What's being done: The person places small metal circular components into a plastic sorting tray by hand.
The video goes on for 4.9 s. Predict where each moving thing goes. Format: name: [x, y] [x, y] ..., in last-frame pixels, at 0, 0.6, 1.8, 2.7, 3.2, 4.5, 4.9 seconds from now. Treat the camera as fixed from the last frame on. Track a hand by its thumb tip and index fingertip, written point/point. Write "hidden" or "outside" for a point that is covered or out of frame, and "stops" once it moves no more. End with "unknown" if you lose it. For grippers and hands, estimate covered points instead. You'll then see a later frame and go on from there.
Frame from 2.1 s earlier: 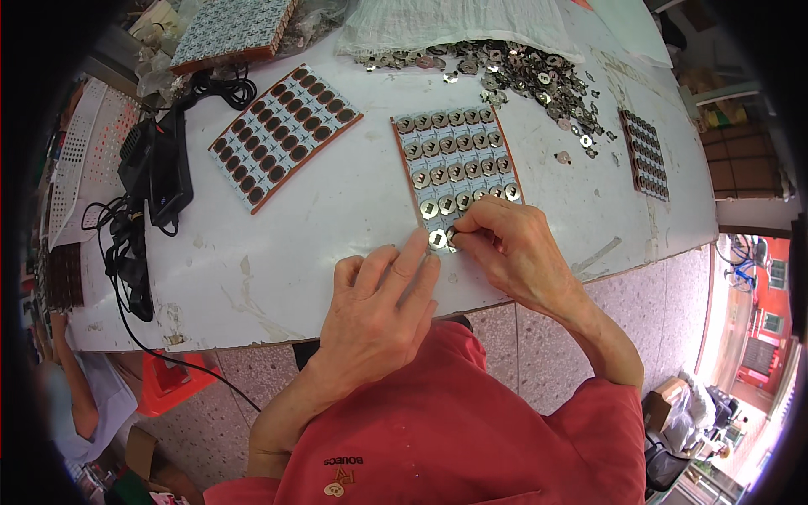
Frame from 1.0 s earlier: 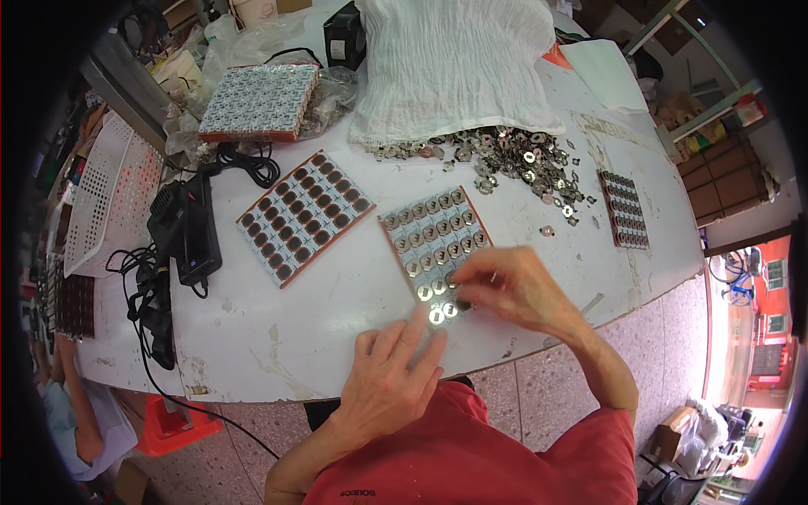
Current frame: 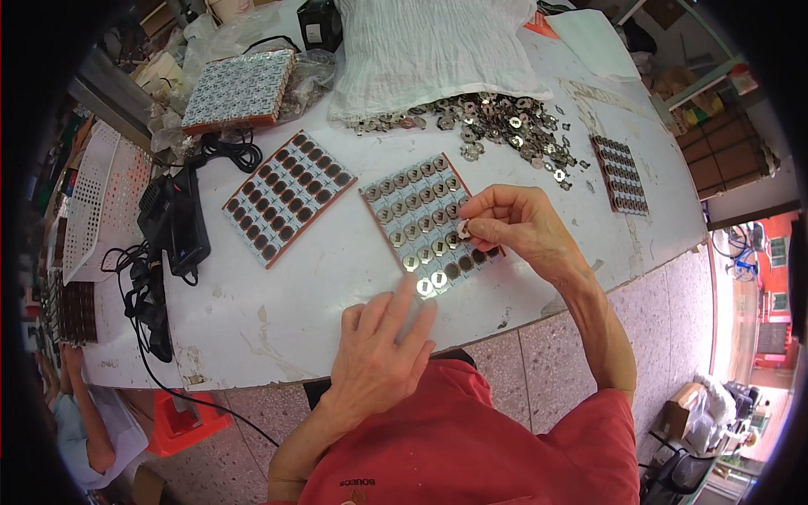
round silver metal disc: [465, 229] [453, 270] stops
left hand: [423, 347]/[429, 307] [420, 347]/[429, 305] [440, 344]/[439, 301] unknown
right hand: [469, 224]/[461, 218] [459, 269]/[458, 260] [466, 277]/[461, 270] [465, 279]/[463, 271] [472, 288]/[467, 277] [462, 280]/[466, 270] [463, 281]/[465, 271]

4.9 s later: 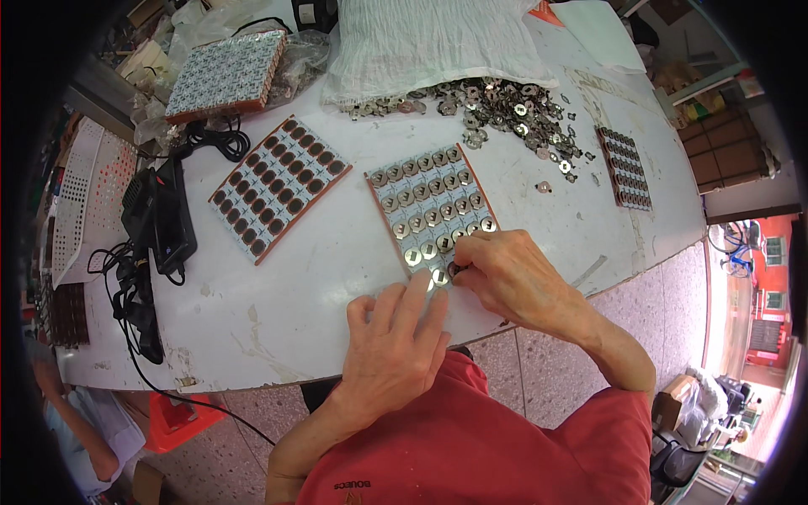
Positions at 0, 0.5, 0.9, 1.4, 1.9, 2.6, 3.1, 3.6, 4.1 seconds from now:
round silver metal disc: hidden hidden hidden hidden hidden hidden hidden [428, 123] [481, 187]
right hand: [463, 276]/[465, 264] [460, 276]/[467, 265] [463, 278]/[466, 266] [461, 274]/[465, 261] [461, 279]/[464, 268] [464, 266]/[464, 253] [470, 191]/[469, 185] [440, 128]/[446, 120] [494, 192]/[495, 188]

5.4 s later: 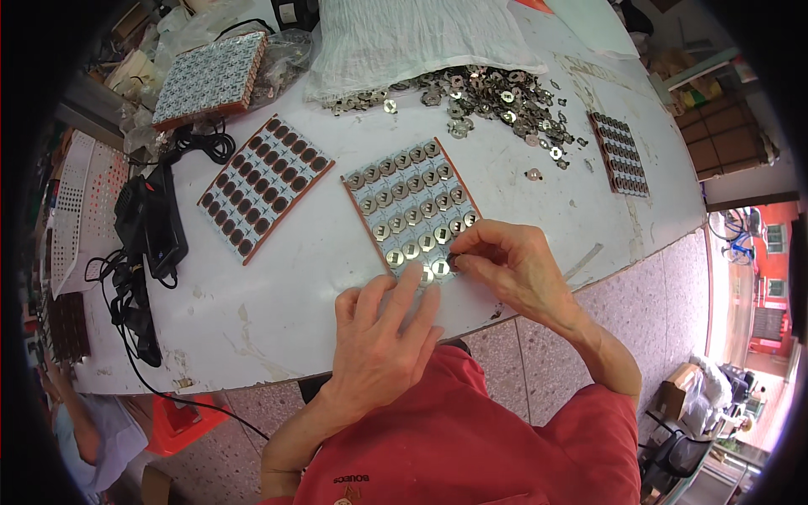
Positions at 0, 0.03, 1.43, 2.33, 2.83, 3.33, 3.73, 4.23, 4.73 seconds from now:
pale blue tray filled with silver discs: [415, 211] [415, 211] [421, 214] [393, 214] stops
round silver metal disc: [454, 261] [454, 262] [454, 265] [433, 262] stops
round silver metal disc: hidden hidden hidden hidden hidden [469, 242] [446, 249] stops
right hand: [462, 263]/[453, 250] [462, 263]/[454, 250] [467, 270]/[463, 259] [451, 208]/[448, 195] [404, 115]/[413, 108] [476, 245]/[466, 240] [462, 249]/[452, 246] [456, 243]/[451, 233] [461, 255]/[458, 247]

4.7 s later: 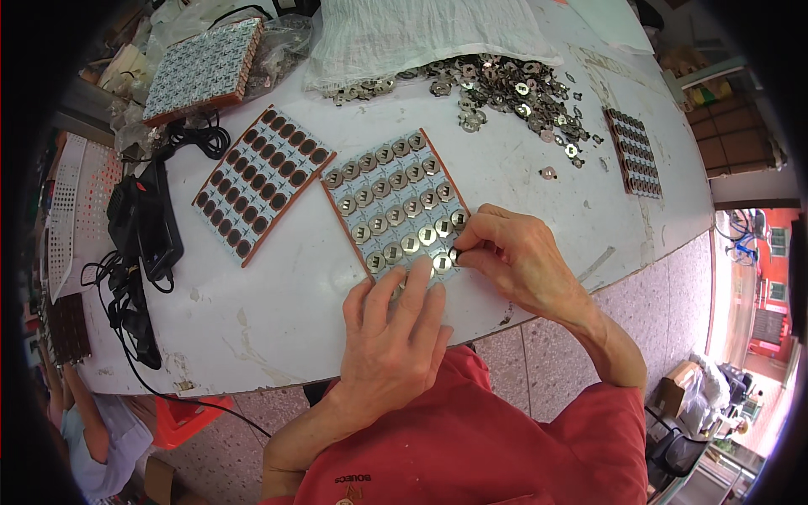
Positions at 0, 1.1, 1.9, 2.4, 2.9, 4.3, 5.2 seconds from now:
round silver metal disc: hidden [454, 102] [480, 150] stops
round silver metal disc: hidden hidden hidden hidden [453, 105] [475, 257] [473, 260]
right hand: [470, 256]/[468, 248] [459, 109]/[457, 98] [483, 145]/[482, 141] [452, 114]/[447, 103] [454, 101]/[458, 108] [480, 251]/[474, 242] [491, 281]/[476, 259]

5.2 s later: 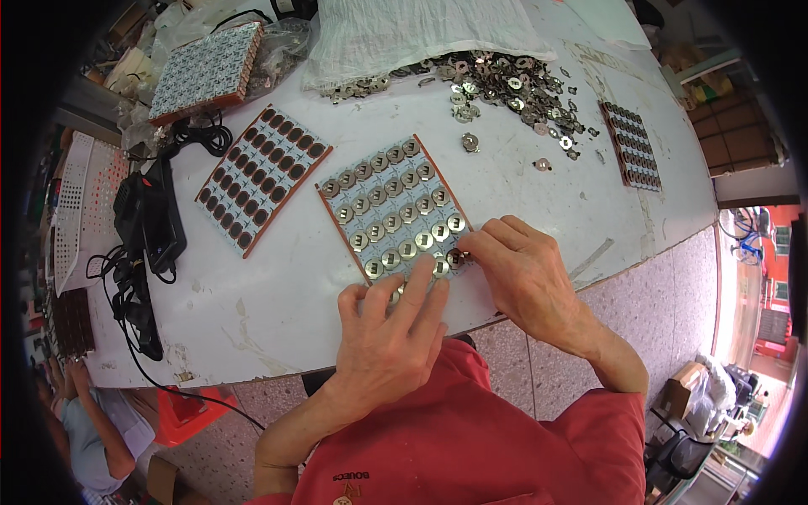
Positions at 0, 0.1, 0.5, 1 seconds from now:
right hand: [486, 272]/[469, 249] [486, 269]/[471, 247] [478, 257]/[474, 246] [477, 252]/[478, 233]

